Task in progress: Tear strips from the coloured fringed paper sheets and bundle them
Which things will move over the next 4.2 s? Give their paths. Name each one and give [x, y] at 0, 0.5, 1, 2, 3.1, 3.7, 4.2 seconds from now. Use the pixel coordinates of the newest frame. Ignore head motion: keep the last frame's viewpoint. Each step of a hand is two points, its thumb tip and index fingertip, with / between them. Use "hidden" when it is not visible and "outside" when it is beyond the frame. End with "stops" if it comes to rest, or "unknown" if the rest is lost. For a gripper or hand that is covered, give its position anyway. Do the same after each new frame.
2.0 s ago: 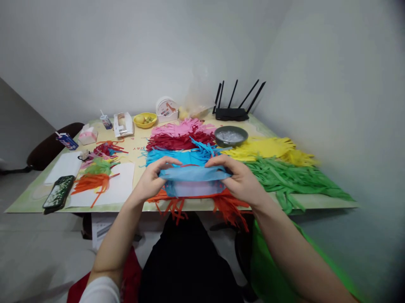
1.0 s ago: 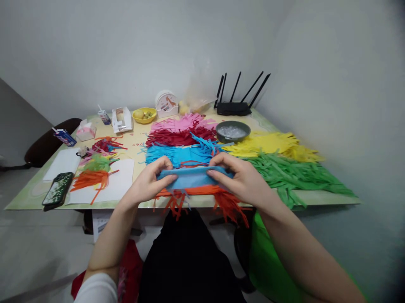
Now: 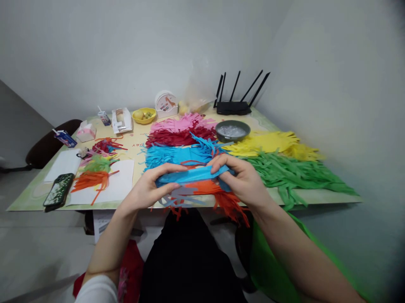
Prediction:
blue fringed paper sheet: [195, 175] [196, 178] [192, 173] [193, 176] [199, 189] [207, 190] [197, 163]
left hand: [180, 187]/[185, 172] [179, 183]/[184, 177] [178, 175]/[177, 177] [180, 178]/[180, 179] [191, 188]/[196, 189] [185, 179]/[193, 177] [188, 150]/[191, 149]
right hand: [213, 171]/[214, 175] [209, 175]/[211, 180] [206, 175]/[209, 177] [208, 177]/[205, 176] [213, 192]/[205, 199] [196, 180]/[193, 185] [191, 146]/[191, 145]

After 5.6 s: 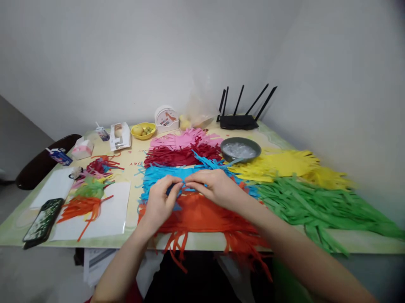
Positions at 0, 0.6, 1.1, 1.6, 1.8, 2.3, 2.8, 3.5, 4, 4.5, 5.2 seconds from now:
blue fringed paper sheet: [180, 189] [175, 228] [174, 244] [188, 267] [191, 272] [189, 266] [186, 284] [65, 221] [83, 215] stops
left hand: [181, 185]/[184, 187] [177, 213]/[179, 212] [177, 220]/[182, 219] [188, 237]/[184, 232] [187, 242]/[185, 239] [189, 250]/[188, 249] [188, 255]/[186, 259] [90, 213]/[94, 209] [145, 168]/[144, 169] [184, 155]/[184, 155] [184, 161]/[183, 160]
right hand: [186, 185]/[182, 187] [183, 214]/[181, 214] [183, 222]/[182, 218] [188, 236]/[190, 231] [188, 244]/[189, 238] [191, 250]/[192, 248] [192, 244]/[192, 249] [184, 237]/[181, 234] [194, 162]/[192, 163] [191, 162]/[190, 162] [195, 164]/[194, 162]

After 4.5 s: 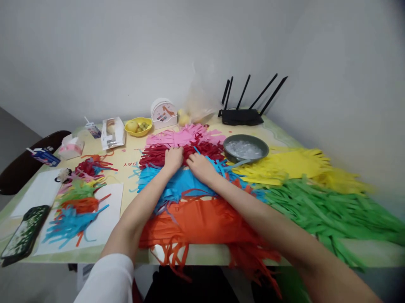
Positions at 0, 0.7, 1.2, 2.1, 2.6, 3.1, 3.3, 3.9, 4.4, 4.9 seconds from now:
dark red fringed paper sheet: hidden [182, 154] [171, 149] [164, 200] [199, 247] [199, 275] [205, 287] [200, 276] [198, 299] [199, 280]
left hand: [183, 155]/[183, 155] [183, 161]/[182, 160] [160, 140]/[161, 138] [153, 207]/[156, 205] [165, 243]/[178, 237] [153, 250]/[166, 240] [152, 252]/[165, 244] [151, 255]/[166, 241] [157, 287]/[161, 299] outside/[171, 282]
right hand: [190, 163]/[189, 163] [196, 165]/[194, 163] [178, 161]/[180, 157] [175, 215]/[167, 191] [237, 249]/[204, 230] [269, 281]/[228, 262] [265, 283]/[237, 259] outside/[229, 244] [242, 290]/outside [266, 290]/outside

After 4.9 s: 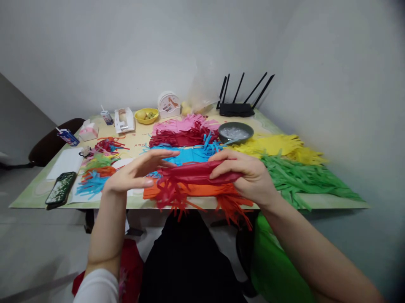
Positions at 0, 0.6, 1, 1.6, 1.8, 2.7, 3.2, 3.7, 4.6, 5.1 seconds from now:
dark red fringed paper sheet: [193, 174] [199, 175] [203, 173] [197, 174] [195, 174] [196, 178] [195, 178] [196, 180] [195, 189] [198, 187]
left hand: [164, 186]/[179, 161] [185, 172]/[191, 173] [196, 177]/[201, 170] [177, 173]/[178, 181] [175, 177]/[177, 184] [181, 177]/[184, 177] [177, 178]/[179, 182] [182, 181]/[184, 181] [186, 189]/[193, 187] [188, 185]/[195, 187]
right hand: [226, 173]/[211, 181] [213, 171]/[204, 168] [216, 172]/[215, 177] [223, 180]/[215, 183] [219, 178]/[214, 181] [216, 180]/[211, 179] [218, 181]/[211, 183] [214, 181]/[211, 181] [214, 190]/[202, 193] [215, 194]/[203, 186]

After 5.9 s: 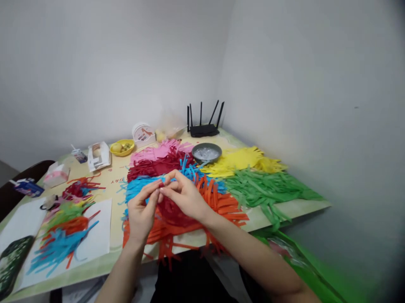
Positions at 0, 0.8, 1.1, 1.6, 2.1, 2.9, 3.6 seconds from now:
dark red fringed paper sheet: [172, 209] [151, 189] [155, 191] [155, 195] [152, 211] [158, 245] [164, 254]
left hand: [158, 191]/[161, 185] [143, 167]/[143, 167] [154, 171]/[154, 169] [157, 173]/[156, 172] [155, 188]/[153, 190] [159, 216]/[160, 214] [160, 220]/[162, 218]
right hand: [160, 188]/[164, 188] [194, 153]/[196, 152] [198, 148]/[198, 148] [191, 152]/[193, 153] [158, 188]/[162, 184] [161, 218]/[165, 213] [161, 218]/[164, 213]

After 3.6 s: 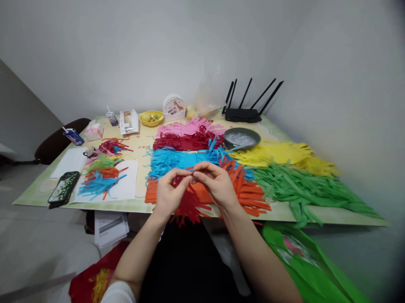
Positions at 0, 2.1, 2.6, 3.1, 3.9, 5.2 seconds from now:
dark red fringed paper sheet: [189, 204] [90, 194] [94, 189] stops
pink fringed paper sheet: hidden hidden hidden [188, 125] [193, 124] [155, 101]
left hand: [191, 176]/[192, 176] [119, 184]/[121, 183] [167, 140]/[168, 143] [189, 135]/[188, 133] [187, 131]/[186, 129] [129, 87]/[131, 86]

